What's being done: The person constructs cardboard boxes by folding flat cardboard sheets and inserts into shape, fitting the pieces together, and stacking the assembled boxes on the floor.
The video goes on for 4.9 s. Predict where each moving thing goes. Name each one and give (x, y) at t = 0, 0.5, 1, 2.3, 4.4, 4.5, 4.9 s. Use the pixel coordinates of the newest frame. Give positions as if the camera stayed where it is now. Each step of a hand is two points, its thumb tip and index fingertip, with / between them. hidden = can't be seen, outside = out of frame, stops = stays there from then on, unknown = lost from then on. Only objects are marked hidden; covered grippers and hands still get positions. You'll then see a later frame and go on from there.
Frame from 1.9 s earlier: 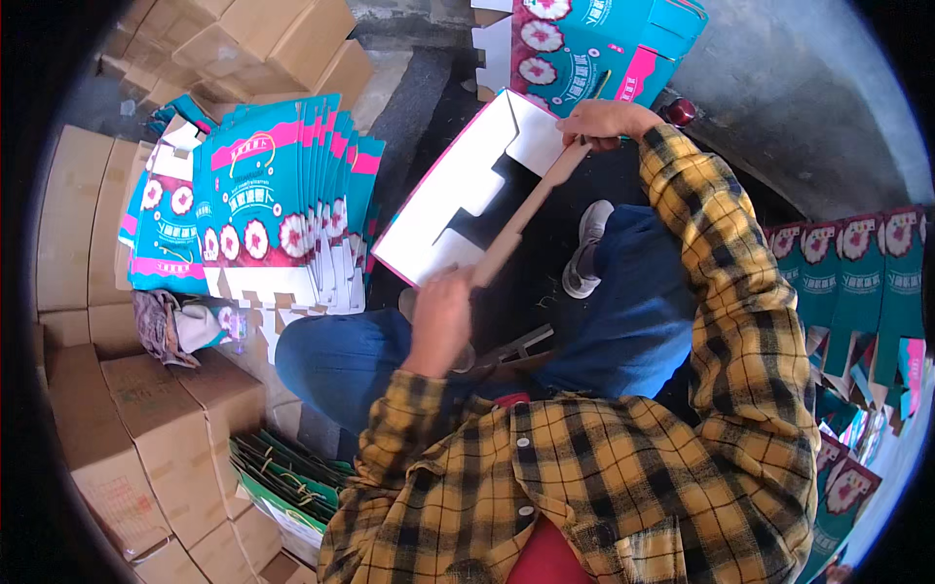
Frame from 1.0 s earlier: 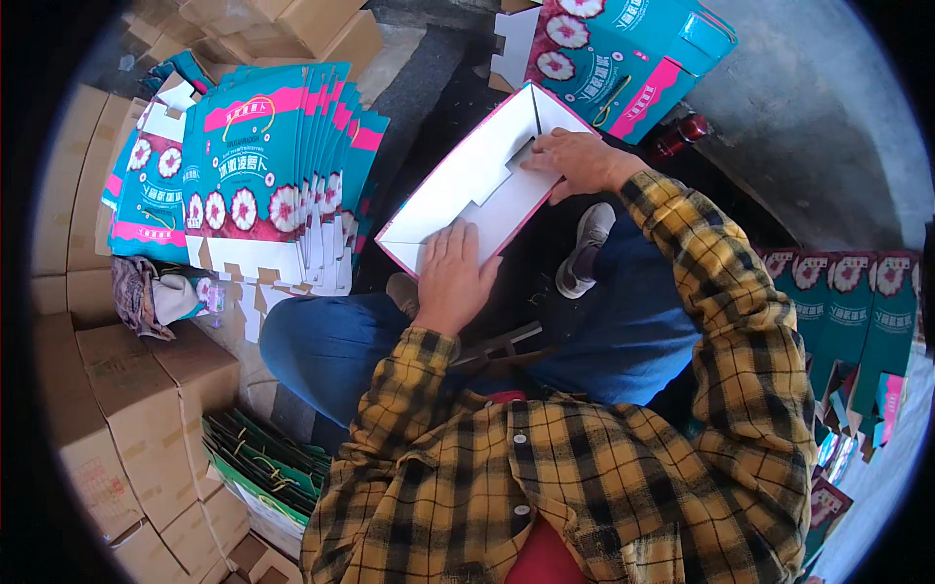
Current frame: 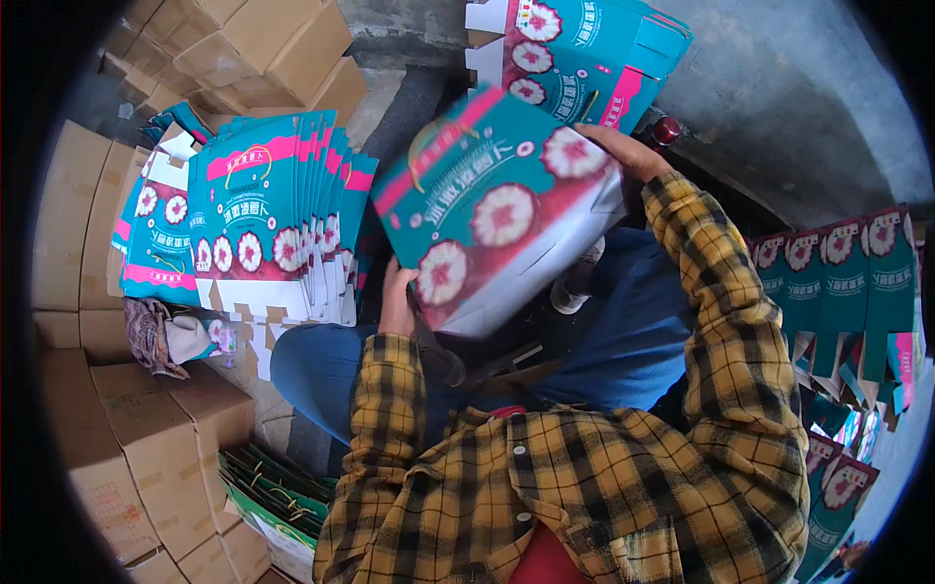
teal and pink cardboard gift box: (500, 212) (478, 213) (484, 241) (494, 254) (709, 255) (712, 260) (724, 269)
left hand: (414, 268)/(413, 242) (363, 272)/(380, 252) (435, 273)/(424, 267) (446, 296)/(392, 267) (658, 298)/(645, 273) (664, 307)/(649, 278) (685, 319)/(653, 283)
right hand: (581, 121)/(561, 133) (577, 155)/(552, 151) (541, 192)/(550, 189) (551, 206)/(558, 161) (757, 333)/(756, 328) (758, 339)/(757, 333) (752, 346)/(753, 347)

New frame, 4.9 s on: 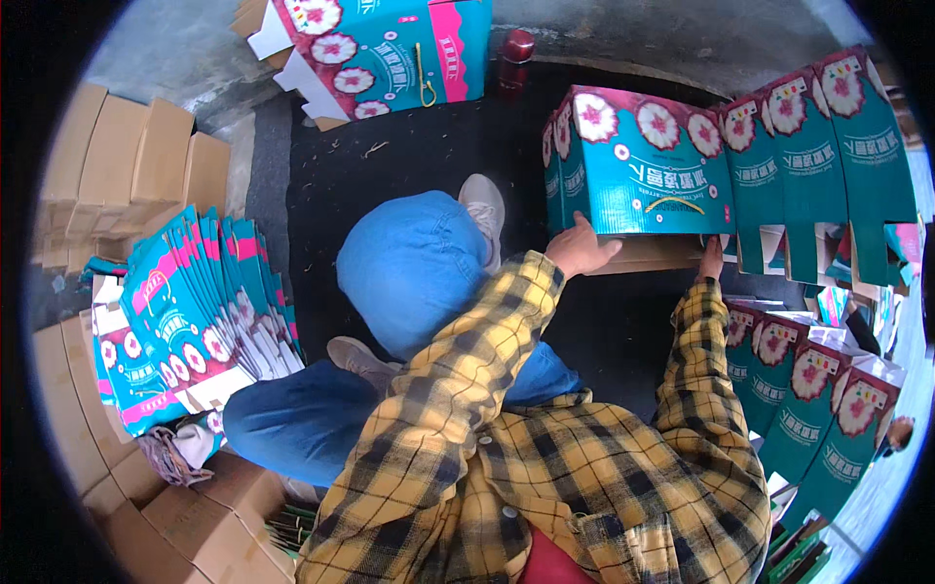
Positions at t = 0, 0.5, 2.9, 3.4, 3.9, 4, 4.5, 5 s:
teal and pink cardboard gift box: (646, 168) (519, 180) stops
teal and pink cardboard gift box: (175, 324) (175, 324) (175, 324) (175, 324) (175, 324) (179, 369) (199, 317) (202, 327)
left hand: (616, 242)/(570, 211) (573, 328)/(589, 274) unknown
right hand: (710, 230)/(711, 228) (618, 286)/(607, 293) unknown

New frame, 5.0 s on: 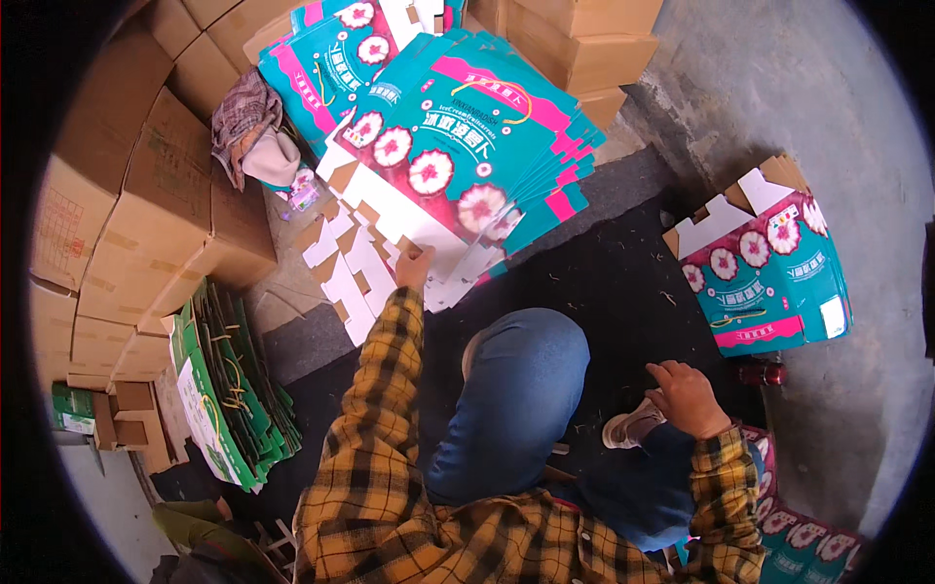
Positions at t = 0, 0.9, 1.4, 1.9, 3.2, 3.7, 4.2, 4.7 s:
teal and pink cardboard gift box: (446, 153) (458, 165) (453, 160) (482, 110) (498, 177) (497, 174) (507, 162) (558, 53)
left hand: (432, 245)/(420, 250) (448, 256)/(419, 232) (452, 259)/(447, 226) (470, 166)/(467, 158) (451, 281)/(431, 240) (443, 276)/(457, 242) (460, 246)/(477, 222) outside/(518, 14)
right hand: (651, 391)/(653, 364) (650, 395)/(651, 369) (647, 392)/(648, 368) (653, 386)/(657, 364) (653, 388)/(655, 364) (649, 386)/(652, 363) (648, 389)/(652, 366) (710, 347)/(716, 328)

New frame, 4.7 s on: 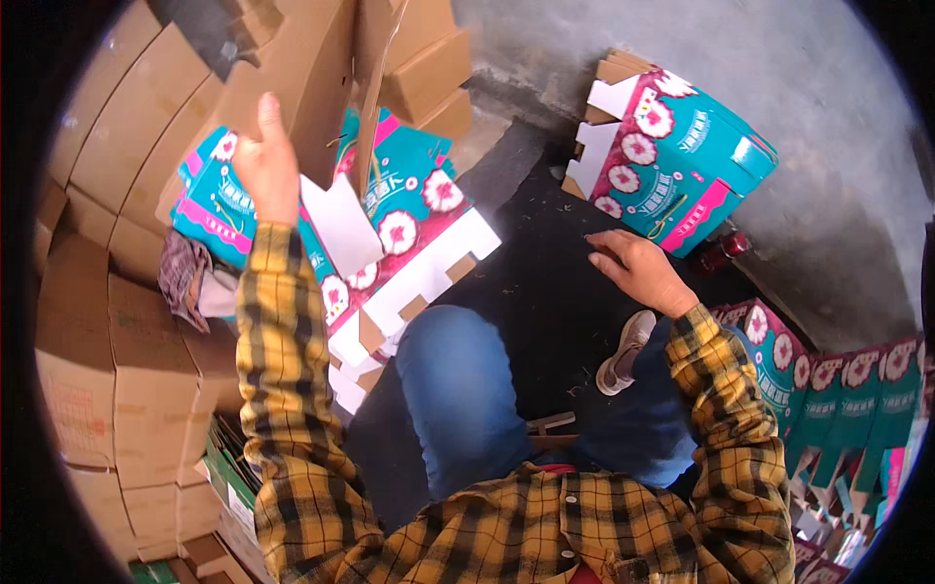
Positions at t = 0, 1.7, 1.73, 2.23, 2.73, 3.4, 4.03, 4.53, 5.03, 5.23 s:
teal and pink cardboard gift box: (324, 124) (627, 316) (628, 318) (643, 325) (635, 320) (594, 294) (581, 278) (578, 279) (575, 321) (592, 338)
left hand: (277, 97)/(289, 116) (602, 401)/(615, 355) (604, 401)/(617, 355) (613, 408)/(622, 365) (610, 387)/(615, 362) (555, 364)/(569, 340) (557, 332)/(552, 296) (553, 327)/(540, 289) (471, 291)/(494, 300) (494, 309)/(512, 317)
right hand: (596, 257)/(595, 238) (666, 240)/(678, 211) (668, 239)/(679, 208) (684, 232)/(681, 202) (682, 243)/(661, 236) (675, 269)/(669, 283) (624, 300)/(612, 258) (627, 291)/(625, 262) (678, 238)/(660, 262) (668, 250)/(657, 273)

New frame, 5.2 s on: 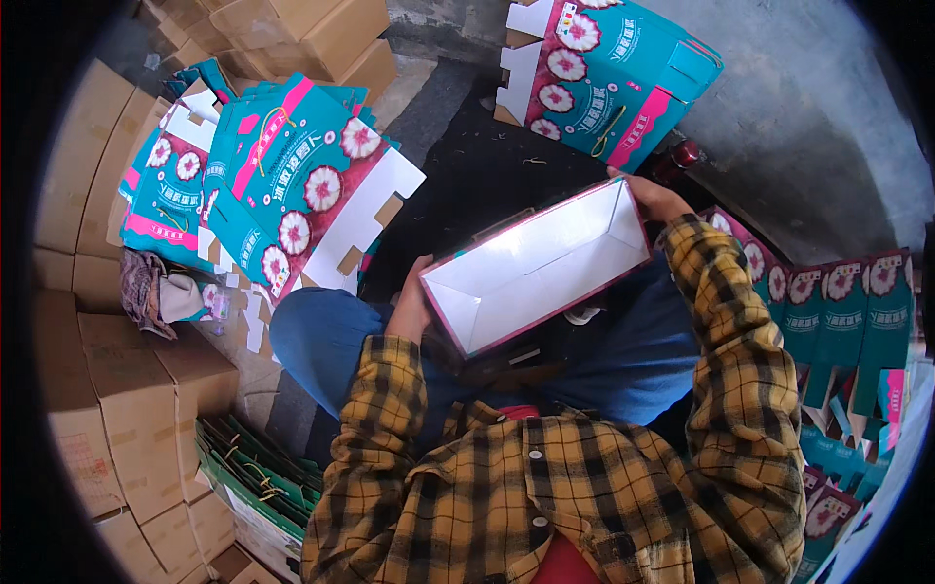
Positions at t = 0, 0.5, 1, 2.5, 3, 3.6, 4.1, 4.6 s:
teal and pink cardboard gift box: (533, 266) (540, 151) (525, 244) (518, 254) (517, 252) (519, 247) (516, 232) (759, 191)
left hand: (424, 252)/(445, 257) (416, 216)/(429, 200) (432, 264)/(422, 252) (469, 286)/(432, 248) (469, 290)/(422, 254) (451, 271)/(438, 258) (460, 263)/(454, 262) (681, 227)/(666, 157)
right hand: (604, 161)/(596, 188) (685, 135)/(659, 135) (599, 173)/(593, 182) (576, 224)/(574, 171) (583, 245)/(589, 226) (595, 246)/(586, 219) (580, 194)/(588, 190) (855, 253)/(855, 233)

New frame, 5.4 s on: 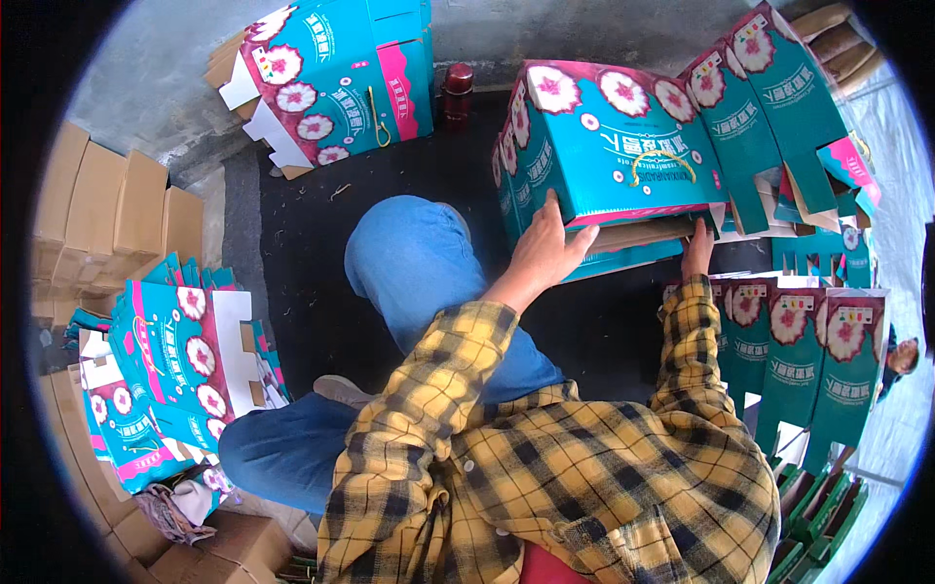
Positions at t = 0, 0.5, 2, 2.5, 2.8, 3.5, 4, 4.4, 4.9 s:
teal and pink cardboard gift box: (523, 197) (523, 197) (534, 184) (571, 183) (609, 174) (622, 166) stops
teal and pink cardboard gift box: (621, 153) (658, 165) (630, 168) (664, 167) (691, 157) (679, 135) stops
teal and pink cardboard gift box: (504, 197) (504, 197) (517, 188) (546, 188) (581, 178) (592, 177) (592, 177) hidden hidden
left hand: (597, 225)/(545, 190) (580, 233)/(545, 193) (531, 324)/(524, 297) (544, 323)/(533, 297) (547, 318)/(537, 296) (544, 316)/(534, 294) (556, 329)/(554, 309) (231, 352)/(220, 341) (146, 410)/(148, 395)
right hand: (704, 213)/(701, 210) (664, 273)/(650, 269) (508, 225)/(519, 227) (549, 212)/(548, 224) (582, 191)/(581, 210) (525, 209)/(520, 221) (768, 17)/(741, 1) (256, 318)/(264, 324) (256, 324)/(271, 328)

